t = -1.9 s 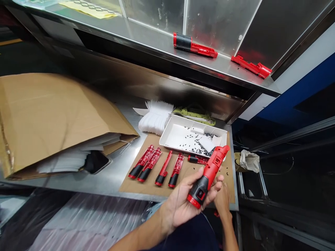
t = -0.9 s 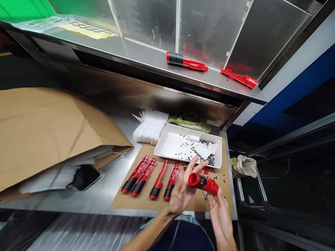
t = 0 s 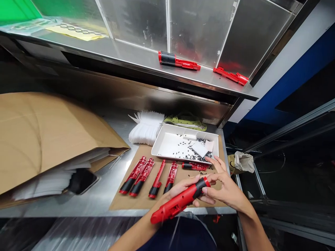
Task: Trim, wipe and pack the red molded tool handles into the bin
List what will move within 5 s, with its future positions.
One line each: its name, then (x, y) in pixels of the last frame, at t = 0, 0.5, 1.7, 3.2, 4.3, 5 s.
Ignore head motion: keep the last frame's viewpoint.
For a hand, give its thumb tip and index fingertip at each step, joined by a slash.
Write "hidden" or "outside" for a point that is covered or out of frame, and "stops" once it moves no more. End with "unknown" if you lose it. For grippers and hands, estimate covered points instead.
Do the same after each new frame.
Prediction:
left hand: (204, 173)/(212, 169) (206, 175)/(215, 175) (203, 179)/(213, 177) (201, 181)/(209, 184) (207, 182)/(215, 181) (198, 176)/(212, 182)
right hand: (202, 190)/(202, 191) (203, 190)/(206, 194) (211, 187)/(208, 180) (201, 205)/(197, 193) (204, 190)/(201, 191) (223, 181)/(220, 179)

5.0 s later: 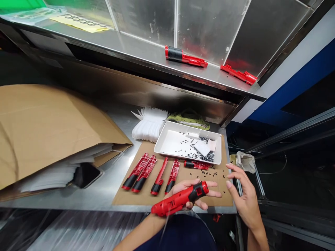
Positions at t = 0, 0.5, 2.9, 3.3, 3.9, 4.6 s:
red handle with black grip: (180, 199) (218, 182) hidden (167, 180) stops
red handle with black grip: (197, 165) (197, 165) (197, 165) (197, 165) (198, 169) (188, 174)
left hand: (202, 176)/(215, 183) (184, 178)/(195, 181) unknown
right hand: (228, 182)/(224, 180) (216, 188)/(214, 177) unknown

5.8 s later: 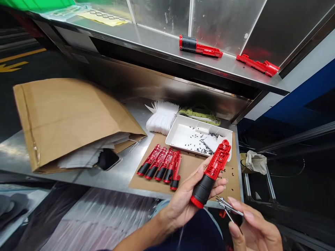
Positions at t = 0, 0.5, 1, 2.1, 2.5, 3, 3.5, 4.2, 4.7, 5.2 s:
red handle with black grip: (211, 174) (214, 177) (216, 178) (219, 179) (219, 178) (220, 179) stops
left hand: (206, 166)/(214, 156) (209, 169)/(219, 160) (210, 169)/(220, 160) (214, 169)/(225, 163) (215, 168)/(224, 161) (216, 169)/(224, 161) (216, 169)/(226, 162) (219, 170)/(226, 162) (218, 170)/(225, 161) (220, 170)/(225, 160)
right hand: (232, 224)/(247, 217) (229, 224)/(238, 219) unknown

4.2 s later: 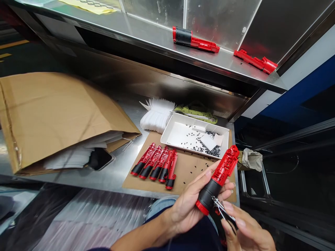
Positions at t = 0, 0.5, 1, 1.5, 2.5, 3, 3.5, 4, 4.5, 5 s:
red handle with black grip: (218, 180) (218, 180) (218, 179) (218, 179) (217, 179) (215, 177) (210, 171) (210, 169) (215, 181) (203, 167)
small metal clippers: (224, 211) (228, 209) (225, 209) (230, 209) (231, 210) (259, 202) hidden hidden hidden (213, 174)
left hand: (214, 171)/(222, 162) (213, 171)/(221, 161) (215, 171)/(220, 160) (215, 168)/(225, 162) (212, 168)/(224, 165) (211, 167)/(225, 165) (206, 161)/(217, 161) (208, 162)/(214, 154) (211, 166)/(224, 168) (200, 154)/(205, 145)
right hand: (221, 219)/(233, 219) (225, 222)/(238, 220) (226, 219)/(236, 220) (226, 224)/(239, 222) (229, 224)/(241, 222) (258, 208)/(267, 203) (225, 171)/(223, 169) (241, 198)/(232, 185) (244, 166)/(246, 146) (218, 180)/(204, 178)

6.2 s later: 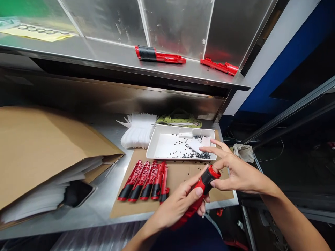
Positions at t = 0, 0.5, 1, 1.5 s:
red handle with black grip: (196, 195) (198, 192) (200, 188) (199, 191)
left hand: (205, 188)/(212, 169) (208, 181)/(211, 164) (209, 176)/(210, 160) (205, 177)/(212, 167)
right hand: (211, 183)/(216, 185) (213, 175)/(217, 180) (215, 168)/(215, 174) (225, 154)/(227, 152)

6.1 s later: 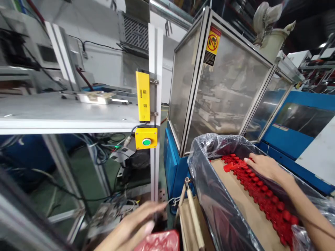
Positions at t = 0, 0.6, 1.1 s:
all-red molded handle shell: (236, 166) (63, 248) hidden
left hand: (152, 225)/(162, 207) (32, 239)/(100, 228) unknown
right hand: (246, 158)/(250, 163) (77, 199)/(116, 214) unknown

